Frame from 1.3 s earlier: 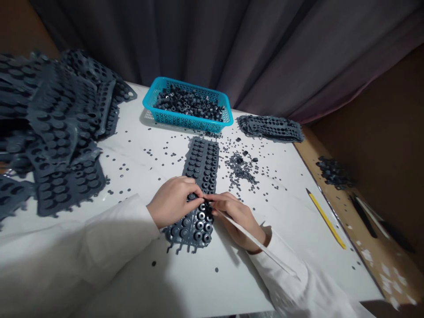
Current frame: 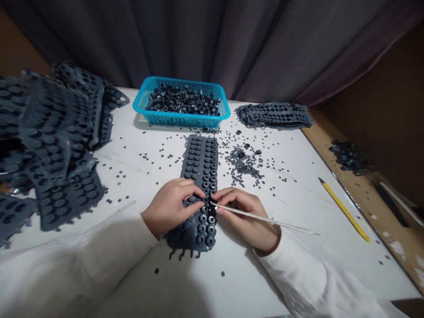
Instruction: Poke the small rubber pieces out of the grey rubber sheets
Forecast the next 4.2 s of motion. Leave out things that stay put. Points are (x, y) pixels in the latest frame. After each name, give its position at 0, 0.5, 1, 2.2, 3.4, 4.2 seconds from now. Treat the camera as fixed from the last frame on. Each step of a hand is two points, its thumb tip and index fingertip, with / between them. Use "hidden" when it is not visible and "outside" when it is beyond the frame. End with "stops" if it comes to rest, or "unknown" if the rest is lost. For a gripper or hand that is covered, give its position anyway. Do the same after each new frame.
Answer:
long thin white stick: (265, 220) (264, 225) (264, 234) (261, 245) (261, 216) (269, 208)
left hand: (202, 201)/(204, 199) (202, 198)/(203, 200) (202, 197)/(203, 201) (202, 198)/(202, 201) (198, 201)/(198, 196) (202, 193)/(206, 189)
right hand: (217, 208)/(221, 208) (217, 211)/(219, 209) (217, 213)/(219, 213) (216, 214)/(217, 218) (218, 200)/(219, 202) (227, 190)/(228, 192)

